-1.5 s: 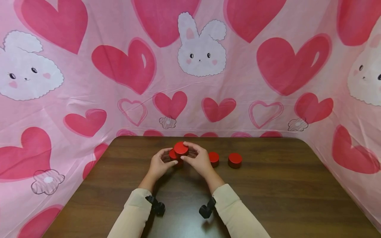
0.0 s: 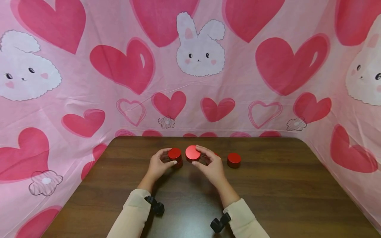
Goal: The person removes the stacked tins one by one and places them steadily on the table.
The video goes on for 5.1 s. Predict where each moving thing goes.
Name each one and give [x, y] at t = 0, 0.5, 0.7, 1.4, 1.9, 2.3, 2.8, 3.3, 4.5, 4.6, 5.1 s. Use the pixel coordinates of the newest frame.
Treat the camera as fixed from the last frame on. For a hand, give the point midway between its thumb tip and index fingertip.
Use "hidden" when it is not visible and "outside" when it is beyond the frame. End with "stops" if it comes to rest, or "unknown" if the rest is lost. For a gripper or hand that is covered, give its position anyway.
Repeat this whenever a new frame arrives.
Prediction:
round red tin: [193, 153] [199, 153] [201, 153] [207, 151] [213, 151] [218, 152] [225, 153] [231, 154] [249, 156] [250, 156] [255, 158]
right hand: [194, 156] [200, 156] [202, 155] [209, 155] [215, 154] [220, 154] [228, 156] [234, 157] [253, 159] [254, 159] [258, 161]

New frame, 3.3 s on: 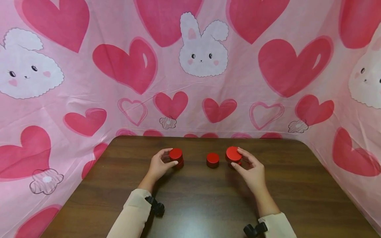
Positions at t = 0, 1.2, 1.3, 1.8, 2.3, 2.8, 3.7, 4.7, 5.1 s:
round red tin: [233, 155] [251, 158] [252, 158] [257, 159] [257, 161] stops
right hand: [236, 158] [255, 161] [256, 161] [260, 163] [260, 164] [260, 164] [261, 163] [240, 159] [232, 159]

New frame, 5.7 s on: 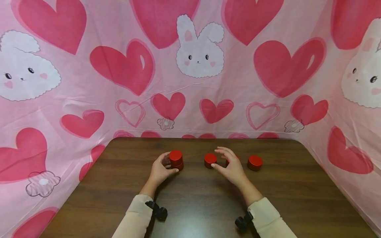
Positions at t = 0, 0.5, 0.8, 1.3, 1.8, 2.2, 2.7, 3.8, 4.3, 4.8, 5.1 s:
round red tin: [176, 157] [176, 157] [176, 157] [176, 157] [176, 157] [175, 157] [175, 157] [178, 158] [179, 158] [182, 159] [185, 159]
right hand: [213, 159] [200, 160] [194, 161] [187, 160] [180, 158] [177, 158] [175, 159] [178, 160] [180, 161] [183, 163] [186, 162]

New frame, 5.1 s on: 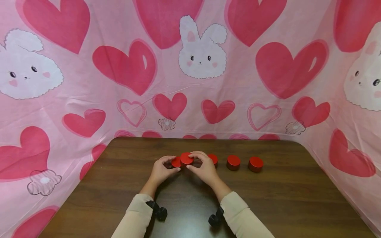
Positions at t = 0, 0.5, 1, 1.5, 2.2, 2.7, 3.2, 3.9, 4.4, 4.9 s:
round red tin: [186, 159] [191, 160] [199, 161] [207, 162] [221, 163] [229, 163] [240, 164] [253, 162] [259, 163] [266, 161]
right hand: [187, 163] [193, 164] [200, 164] [209, 165] [224, 167] [232, 167] [243, 168] [257, 167] [264, 168] [270, 166]

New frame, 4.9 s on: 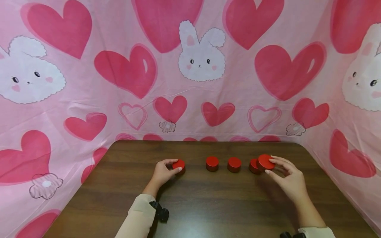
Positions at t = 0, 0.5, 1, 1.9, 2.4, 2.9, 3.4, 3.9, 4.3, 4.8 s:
round red tin: [266, 163] [272, 161] [276, 161] [280, 165] [278, 167] stops
left hand: [179, 166] [179, 166] [179, 166] [179, 165] [179, 166] [179, 166] [179, 166] [179, 166] [182, 167] [188, 166]
right hand: [271, 167] [278, 166] [282, 165] stops

